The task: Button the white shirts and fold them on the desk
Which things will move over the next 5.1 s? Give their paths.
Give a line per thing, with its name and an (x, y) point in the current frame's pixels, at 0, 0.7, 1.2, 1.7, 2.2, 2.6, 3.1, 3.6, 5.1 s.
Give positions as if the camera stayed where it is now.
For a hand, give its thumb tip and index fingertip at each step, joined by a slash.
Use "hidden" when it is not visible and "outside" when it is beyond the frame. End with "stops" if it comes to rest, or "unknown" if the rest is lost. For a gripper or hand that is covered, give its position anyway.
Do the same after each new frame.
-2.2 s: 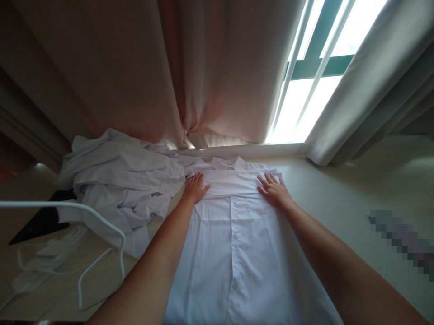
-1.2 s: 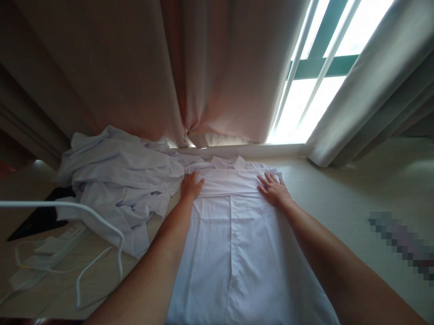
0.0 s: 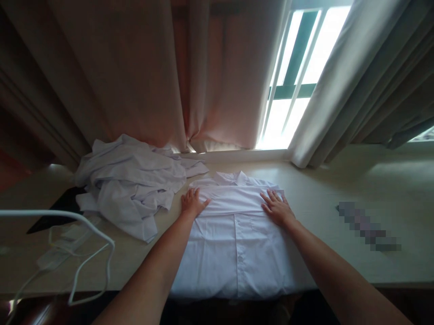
white button-up shirt: (237, 237) (238, 235) (237, 233) (237, 231) (237, 229) (237, 229) (237, 229) stops

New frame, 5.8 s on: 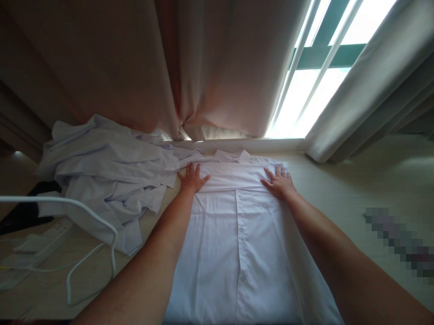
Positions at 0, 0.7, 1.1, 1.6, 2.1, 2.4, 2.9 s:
white button-up shirt: (241, 235) (241, 239) (241, 254) (242, 266) (239, 278) (239, 280) (242, 301)
left hand: (209, 176)/(199, 164) (199, 169)/(194, 163) (167, 227)/(173, 218) outside outside outside outside

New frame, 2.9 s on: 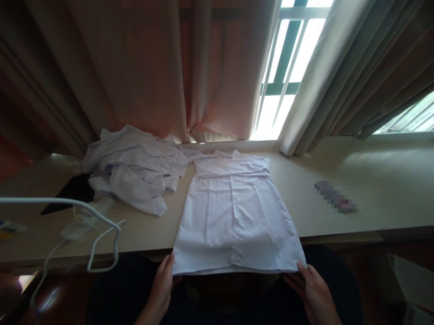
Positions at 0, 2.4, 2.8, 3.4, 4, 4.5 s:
white button-up shirt: (235, 214) hidden (249, 253) (248, 226) (246, 194) (243, 186)

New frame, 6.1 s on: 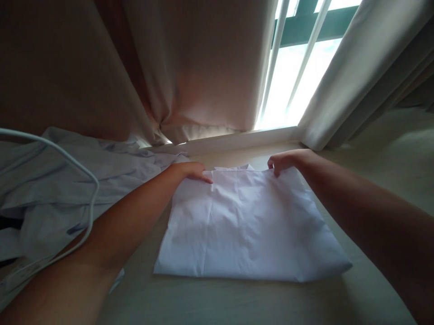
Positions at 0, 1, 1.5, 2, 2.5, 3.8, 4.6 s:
white button-up shirt: (245, 224) (243, 230) (249, 234) (245, 239) (239, 247) (254, 278) (253, 239)
left hand: (212, 184)/(205, 177) (211, 200)/(207, 193) (229, 221)/(230, 196) (221, 244)/(230, 214) (228, 233)/(232, 217) (254, 257)/(255, 251) (242, 190)/(245, 185)
right hand: (278, 173)/(274, 166) (269, 198)/(266, 184) (256, 200)/(259, 195) (254, 212)/(261, 204) (265, 237)/(241, 228) (298, 257)/(264, 246) (295, 183)/(301, 187)

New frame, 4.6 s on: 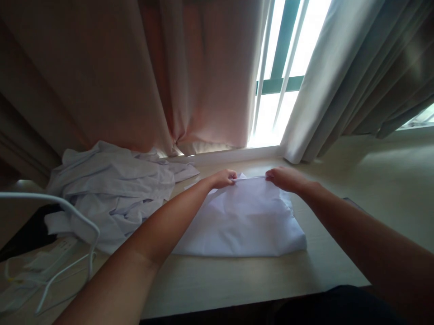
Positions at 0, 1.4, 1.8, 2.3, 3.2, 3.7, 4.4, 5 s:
white button-up shirt: (241, 217) (239, 206) (237, 204) (234, 219) (222, 257) (224, 255) (224, 257) (223, 263)
left hand: (234, 184)/(237, 181) (197, 173)/(197, 171) (211, 196)/(212, 188) (200, 231)/(200, 215) (209, 291)/(208, 263) (167, 282)/(164, 258) (166, 284)/(160, 262) (164, 289)/(157, 267)
right hand: (268, 179)/(272, 182) (272, 169)/(277, 168) (257, 199)/(260, 187) (262, 228)/(262, 210) (225, 288)/(226, 259) unknown

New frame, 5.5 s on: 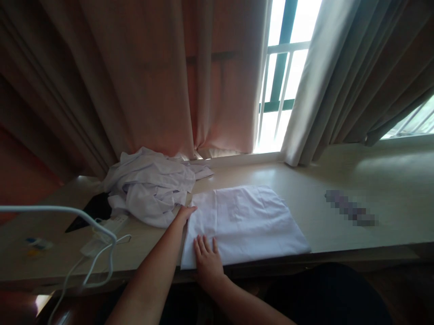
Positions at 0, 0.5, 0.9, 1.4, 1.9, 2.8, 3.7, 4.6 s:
white button-up shirt: (241, 225) (241, 231) (243, 228) (259, 222) (264, 225) (262, 220) (251, 220) (249, 223)
left hand: (197, 202)/(196, 204) (193, 208)/(191, 211) (192, 191)/(189, 197) (250, 174)/(245, 176) (269, 186)/(266, 188) (250, 215)/(255, 208) (248, 219)/(252, 210) (239, 262)/(240, 237)
right hand: (191, 276)/(194, 240) (190, 278)/(191, 251) (210, 246)/(203, 234) (275, 227)/(261, 221) (298, 235)/(283, 227) (274, 237)/(268, 229) (264, 237)/(268, 218) (263, 239)/(268, 220)

